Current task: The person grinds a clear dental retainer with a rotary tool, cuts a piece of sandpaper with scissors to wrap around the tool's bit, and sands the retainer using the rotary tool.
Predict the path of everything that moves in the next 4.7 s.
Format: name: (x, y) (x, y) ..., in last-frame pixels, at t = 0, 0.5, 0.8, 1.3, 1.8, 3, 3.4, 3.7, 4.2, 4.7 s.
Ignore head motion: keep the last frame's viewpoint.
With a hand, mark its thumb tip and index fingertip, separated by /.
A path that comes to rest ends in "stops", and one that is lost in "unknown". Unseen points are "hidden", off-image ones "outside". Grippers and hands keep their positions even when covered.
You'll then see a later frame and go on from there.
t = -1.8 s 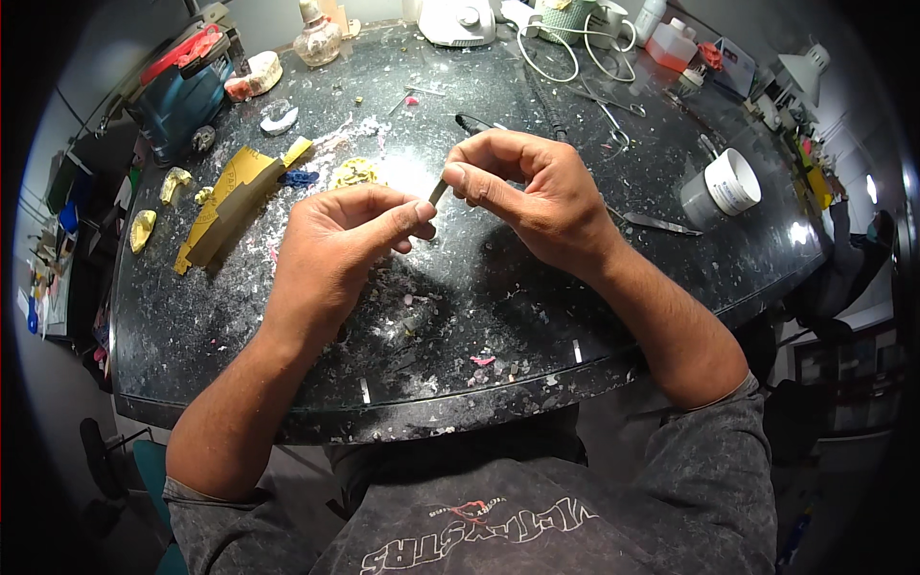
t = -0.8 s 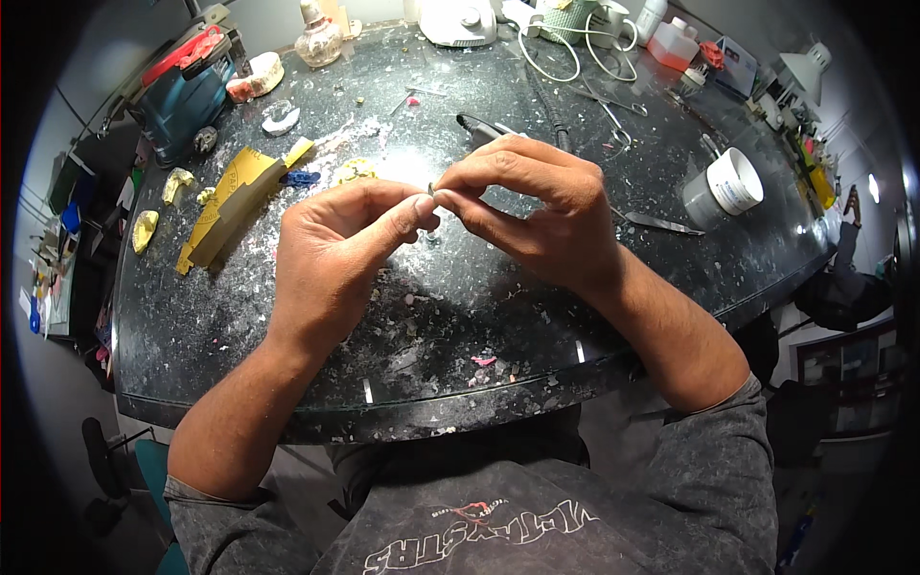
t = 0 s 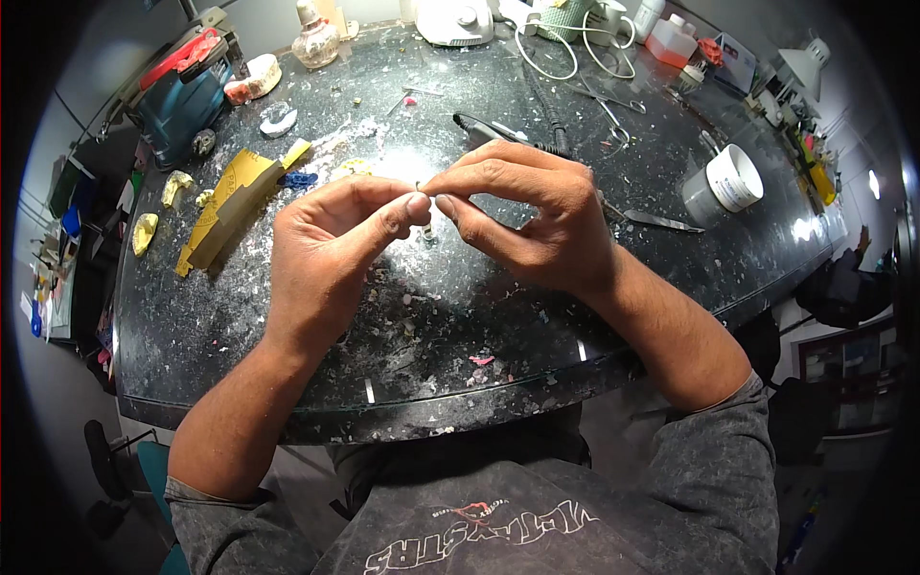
small sandpaper strip: (418, 187) (425, 197) (431, 192) (603, 39) (629, 24) (617, 51) (617, 49) (622, 50) (608, 55) (592, 52)
dark gray rotary tool handpiece: (477, 126) (477, 126) (477, 126) (477, 126) (522, 105) (551, 190) (548, 190) stops
left hand: (421, 206)/(424, 197) (420, 215)/(424, 212) (428, 207)/(423, 203) (569, 226)/(601, 195) (535, 43)/(551, 41) (578, 69)/(599, 146) (577, 69)/(596, 152) unknown
right hand: (454, 205)/(441, 187) (448, 189)/(438, 182) (449, 190)/(443, 174) (615, 47)/(612, 42) (644, 39)/(638, 24) (636, 62)/(620, 31) (637, 65)/(620, 29) (645, 68)/(626, 34) (635, 72)/(613, 39) (616, 75)/(597, 50)

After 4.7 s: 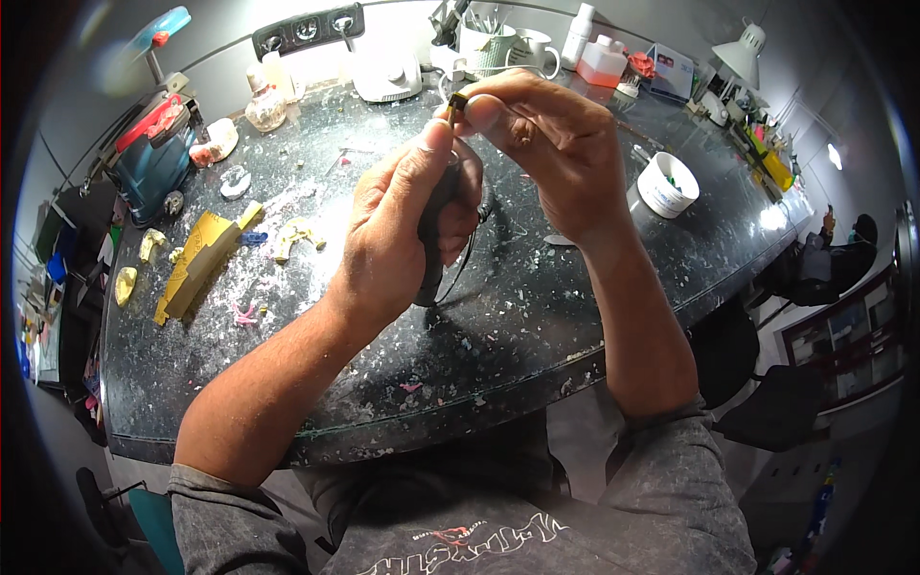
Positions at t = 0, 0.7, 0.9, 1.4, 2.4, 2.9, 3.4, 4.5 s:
small sandpaper strip: (457, 102) (469, 120) (465, 99) hidden hidden hidden hidden hidden
dark gray rotary tool handpiece: (433, 230) (442, 232) (442, 234) (508, 78) (444, 85) (444, 85) (443, 87) (447, 158)
clear dental retainer: (359, 277) (359, 277) (359, 277) (359, 277) (327, 260) (337, 254) (329, 236) (292, 225)
left hand: (427, 121)/(471, 194) (445, 134)/(481, 206) (452, 124)/(484, 157) outside (342, 270)/(335, 246) (332, 255)/(351, 230) (318, 235)/(335, 214) (300, 229)/(315, 209)
right hand: (480, 117)/(463, 99) (491, 140)/(478, 119) (485, 103)/(475, 94) (583, 96)/(434, 58) (406, 78)/(407, 65) (403, 83)/(401, 60) (408, 81)/(405, 60) (333, 170)/(331, 150)

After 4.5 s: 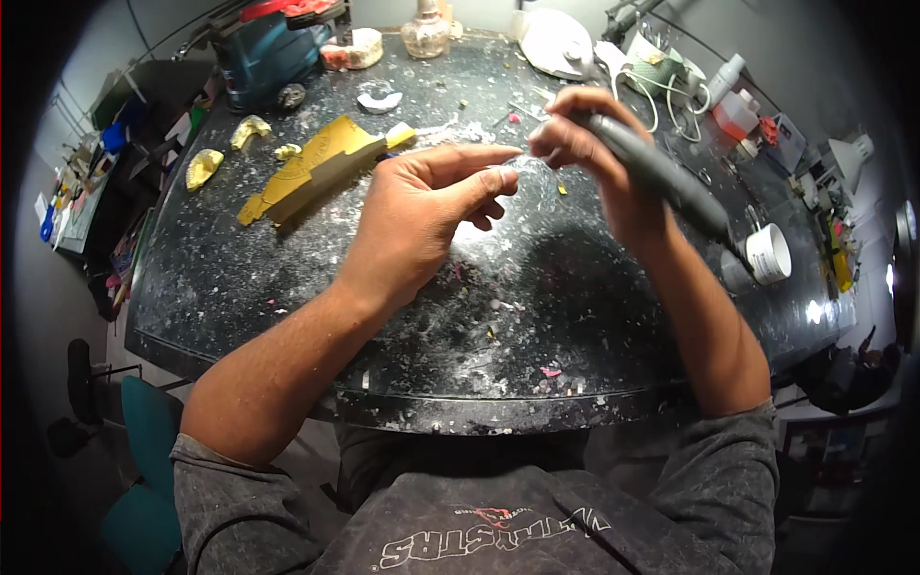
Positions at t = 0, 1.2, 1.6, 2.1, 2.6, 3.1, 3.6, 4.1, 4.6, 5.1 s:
small sandpaper strip: hidden hidden hidden hidden hidden (530, 160) (493, 189) (496, 190) (492, 206) (503, 218)
dark gray rotary tool handpiece: (654, 170) (612, 84) (612, 84) (613, 83) (648, 101) (641, 287) (612, 300) (608, 311) (615, 316) (638, 311)
clear dental retainer: (523, 172) (519, 186) (525, 191) (521, 186) (520, 169) (505, 184) (496, 188) (502, 195) (507, 198) (494, 203)
left hand: (508, 176)/(517, 160) (531, 187)/(527, 163) (543, 192)/(540, 166) (542, 186)/(539, 163) (531, 168)/(531, 154) (517, 183)/(518, 164) (515, 199)/(515, 166) (529, 215)/(524, 171) (530, 214)/(542, 165) (516, 213)/(534, 162)
right hand: (554, 131)/(550, 109) (580, 52)/(585, 47) (582, 52)/(588, 48) (583, 55)/(586, 47) (601, 56)/(604, 43) (553, 233)/(589, 190) (517, 258)/(548, 213) (515, 270)/(551, 223) (520, 281)/(555, 234) (540, 292)/(572, 222)

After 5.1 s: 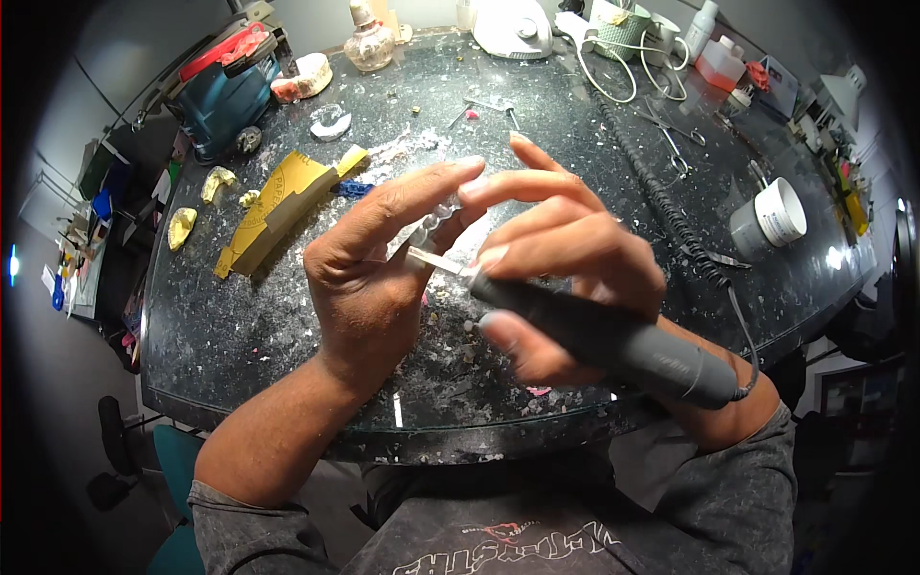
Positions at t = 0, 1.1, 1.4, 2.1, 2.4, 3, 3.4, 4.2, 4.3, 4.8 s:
small sandpaper strip: (420, 254) hidden hidden (486, 143) (469, 161) (463, 171) (463, 170) (476, 159) (467, 170) (476, 158)
dark gray rotary tool handpiece: (604, 338) (595, 221) (647, 239) (622, 259) (606, 265) (596, 278) (597, 283) (602, 280) stops
clear dental retainer: (431, 227) (424, 161) (455, 212) (458, 190) (463, 202) (466, 203) stops
left hand: (457, 234)/(462, 172) (368, 206)/(399, 168) (425, 194)/(465, 198) (429, 192)/(471, 176) (428, 201)/(465, 179) (434, 210)/(465, 177) (442, 214)/(465, 174) (463, 235)/(460, 174) (460, 229)/(454, 170) (462, 230)/(461, 155)
right hand: (485, 327)/(499, 245) (520, 179)/(517, 135) (520, 191)/(517, 144) (531, 221)/(555, 153) (511, 214)/(533, 176) (507, 229)/(537, 180) (514, 228)/(537, 188) (507, 245)/(536, 202) stops

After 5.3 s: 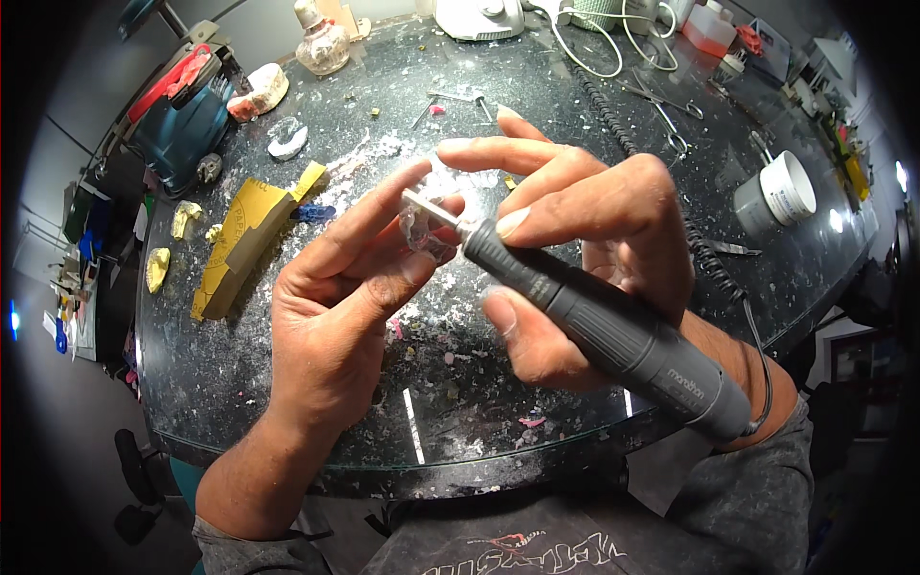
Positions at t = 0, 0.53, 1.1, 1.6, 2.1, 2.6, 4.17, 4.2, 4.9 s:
small sandpaper strip: (415, 200) (401, 216) (398, 220) (401, 216) (401, 213) (396, 223) (416, 188) stops
left hand: (426, 266)/(409, 157) (417, 269)/(422, 174) (407, 260)/(412, 174) (402, 260)/(411, 173) (413, 262)/(417, 167) (412, 267)/(414, 166) (386, 243)/(405, 183) (384, 244)/(403, 186) (392, 253)/(400, 180)
right hand: (486, 290)/(512, 247) (493, 293)/(519, 222) (495, 287)/(515, 215) (487, 305)/(495, 242) (488, 307)/(500, 234) (490, 300)/(502, 234) (494, 254)/(501, 193) (492, 258)/(497, 206) (488, 281)/(499, 210)

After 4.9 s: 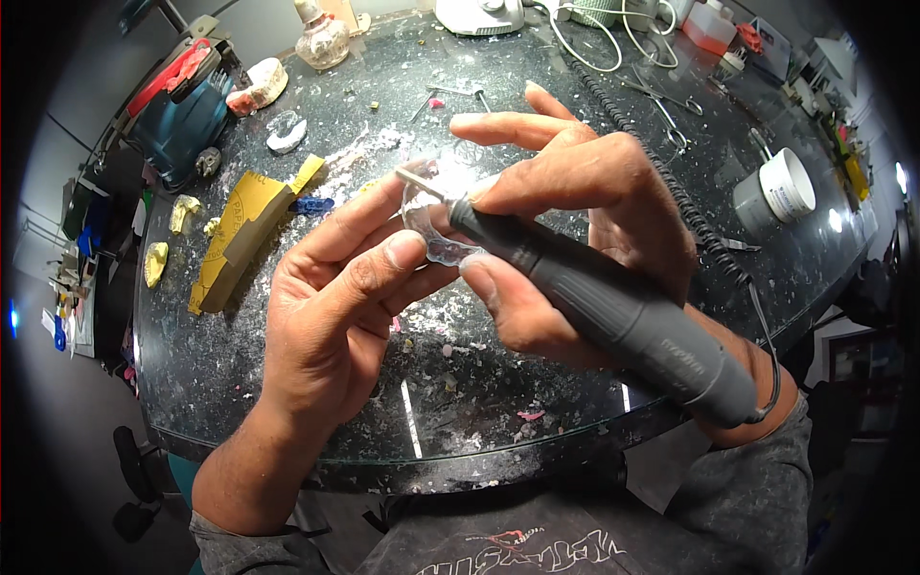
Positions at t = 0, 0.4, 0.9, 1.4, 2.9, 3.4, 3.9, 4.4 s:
small sandpaper strip: (410, 177) (406, 211) (409, 182) (422, 166) (430, 157) (418, 173) (482, 80) (460, 98)
dark gray rotary tool handpiece: (607, 306) (618, 316) (609, 310) (610, 308) (624, 307) (621, 304) (669, 250) (639, 287)
clear dental retainer: (427, 220) (425, 219) (424, 219) (427, 220) (423, 212) (427, 217) (454, 239) (455, 257)
left hand: (391, 243)/(399, 171) (401, 245)/(415, 167) (395, 244)/(395, 163) (410, 262)/(406, 171) (413, 262)/(399, 158) (407, 261)/(402, 165) (453, 291)/(451, 196) (429, 265)/(465, 226)
right hand: (488, 271)/(499, 198) (494, 280)/(502, 212) (494, 273)/(508, 199) (478, 262)/(496, 217) (506, 261)/(531, 183) (495, 272)/(527, 173) (501, 198)/(506, 113) (466, 255)/(483, 165)

